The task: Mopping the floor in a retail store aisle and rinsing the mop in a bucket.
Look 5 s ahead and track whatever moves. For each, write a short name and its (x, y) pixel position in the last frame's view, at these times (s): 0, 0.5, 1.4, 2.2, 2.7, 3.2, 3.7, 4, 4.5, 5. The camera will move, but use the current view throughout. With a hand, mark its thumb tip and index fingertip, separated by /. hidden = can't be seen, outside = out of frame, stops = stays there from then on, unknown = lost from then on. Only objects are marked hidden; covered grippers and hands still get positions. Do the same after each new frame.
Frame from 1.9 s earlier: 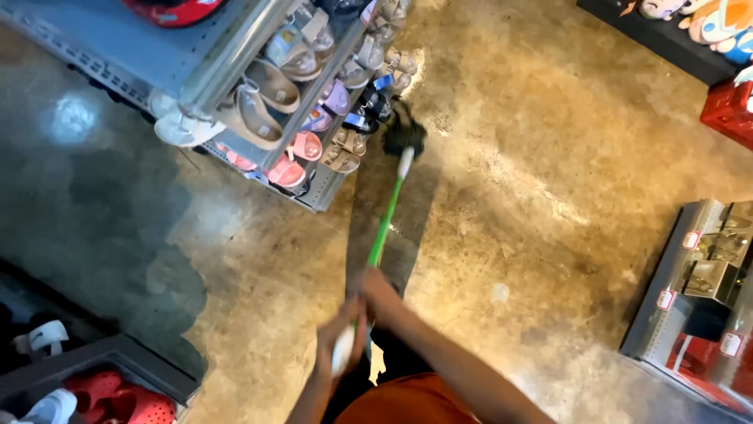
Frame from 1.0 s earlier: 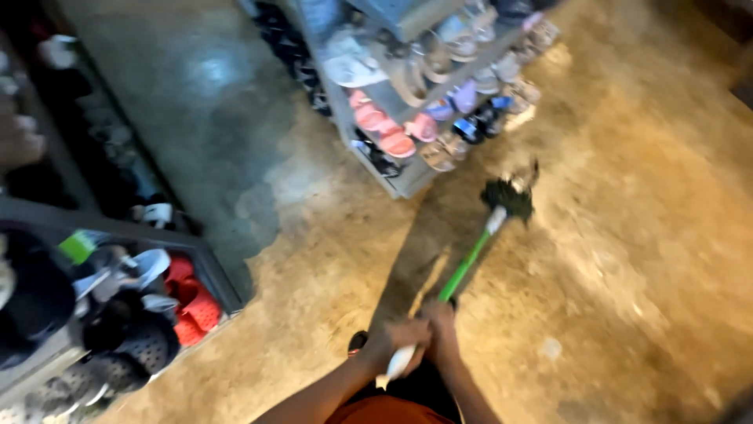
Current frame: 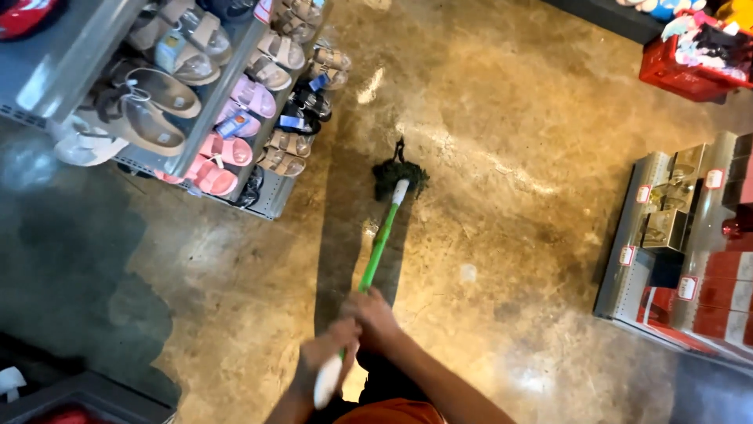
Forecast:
green-handled string mop: (381, 238) (407, 197) outside (391, 273) (429, 118) outside outside outside outside outside
left hand: (355, 343)/(356, 336) (403, 274)/(405, 269) outside (395, 270)/(397, 265) (431, 121)/(427, 101) outside outside outside outside outside
right hand: (348, 325)/(347, 318) (393, 243)/(389, 239) outside (445, 346)/(399, 323) (459, 110)/(454, 107) outside outside outside outside outside

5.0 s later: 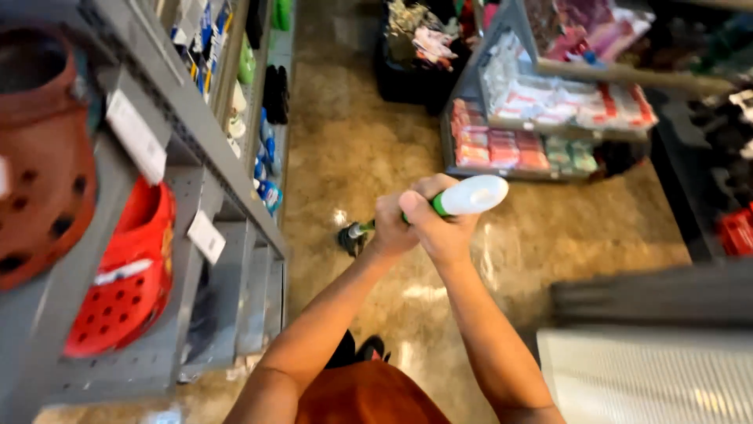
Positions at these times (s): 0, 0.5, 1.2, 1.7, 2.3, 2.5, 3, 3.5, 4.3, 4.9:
green-handled string mop: (394, 219) (373, 43) outside outside outside outside outside outside outside outside
left hand: (431, 204)/(421, 205) (404, 30)/(400, 20) outside outside outside outside outside outside outside outside
right hand: (407, 196)/(428, 211) (377, 6)/(392, 18) outside outside outside outside outside outside outside outside

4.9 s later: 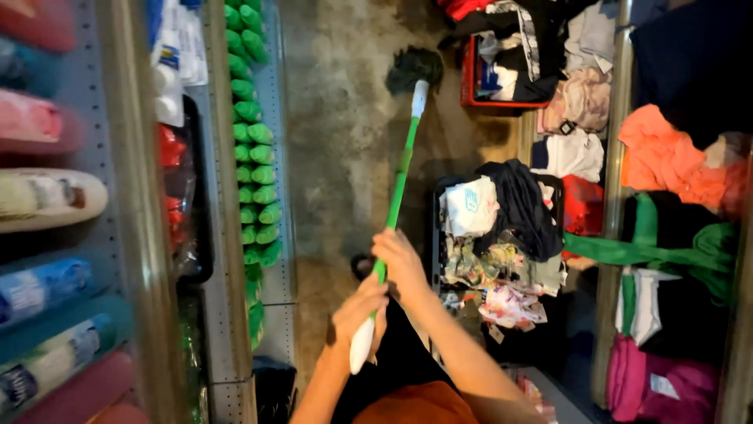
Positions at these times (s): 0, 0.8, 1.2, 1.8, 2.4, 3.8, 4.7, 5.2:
green-handled string mop: (402, 174) (414, 184) (364, 211) (447, 202) (359, 221) outside (339, 376) (346, 412)
left hand: (382, 298)/(382, 295) (389, 292)/(392, 277) (266, 325)/(260, 311) (396, 248)/(399, 244) (339, 321)/(336, 317) outside outside outside
right hand: (378, 259)/(378, 252) (389, 244)/(393, 247) (317, 279)/(309, 257) (397, 224)/(406, 220) (341, 270)/(335, 267) outside (381, 416)/(375, 406) (378, 423)/(365, 412)

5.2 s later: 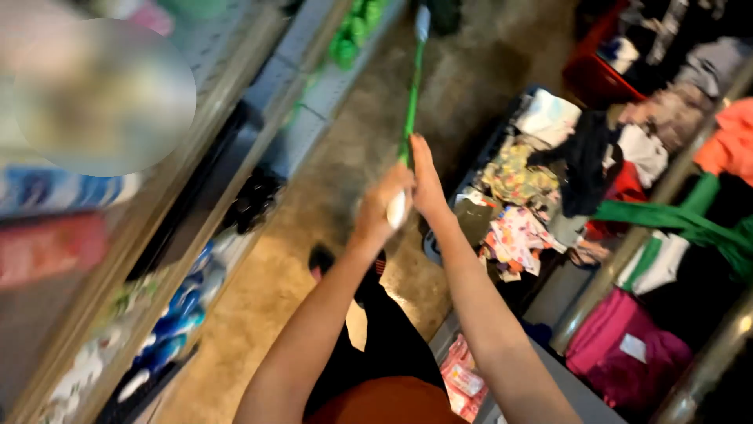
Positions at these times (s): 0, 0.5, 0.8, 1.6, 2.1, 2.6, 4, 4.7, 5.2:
green-handled string mop: (412, 106) (331, 245) (238, 382) (280, 378) (342, 331) (391, 320) outside outside outside
left hand: (408, 190)/(408, 182) (324, 359)/(322, 354) outside outside (303, 412)/(304, 399) (353, 390)/(355, 378) outside outside outside
right hand: (407, 173)/(415, 137) (317, 293)/(317, 282) outside (255, 419)/(259, 414) (299, 355)/(308, 356) (355, 353)/(357, 341) outside outside outside

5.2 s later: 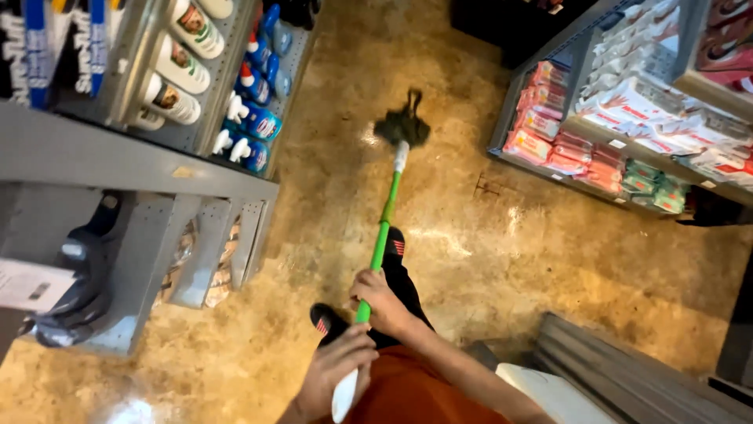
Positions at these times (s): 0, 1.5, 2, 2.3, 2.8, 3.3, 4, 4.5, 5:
green-handled string mop: (385, 224) (333, 144) (290, 169) (238, 359) outside outside outside outside outside
left hand: (367, 349)/(370, 345) (355, 240)/(360, 239) (316, 269)/(310, 257) outside outside outside outside outside outside
right hand: (353, 298)/(358, 293) (333, 213)/(336, 213) (306, 233)/(305, 229) (244, 414)/(250, 405) outside outside outside outside outside

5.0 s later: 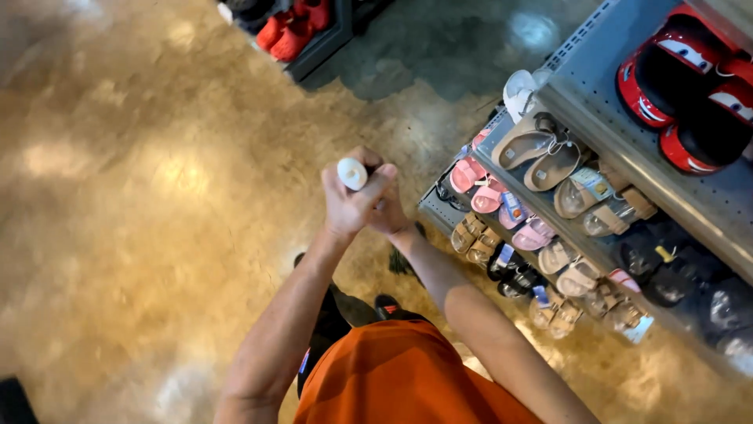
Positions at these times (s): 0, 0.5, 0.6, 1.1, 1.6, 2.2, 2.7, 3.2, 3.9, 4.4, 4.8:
green-handled string mop: (376, 206) (344, 70) (348, 64) outside outside outside outside outside outside outside outside
left hand: (389, 172)/(378, 176) (346, 112)/(343, 105) (354, 111)/(353, 103) outside outside outside outside outside outside outside outside
right hand: (348, 197)/(353, 187) (340, 126)/(337, 110) (345, 116)/(342, 98) (375, 7)/outside outside outside outside outside outside outside outside

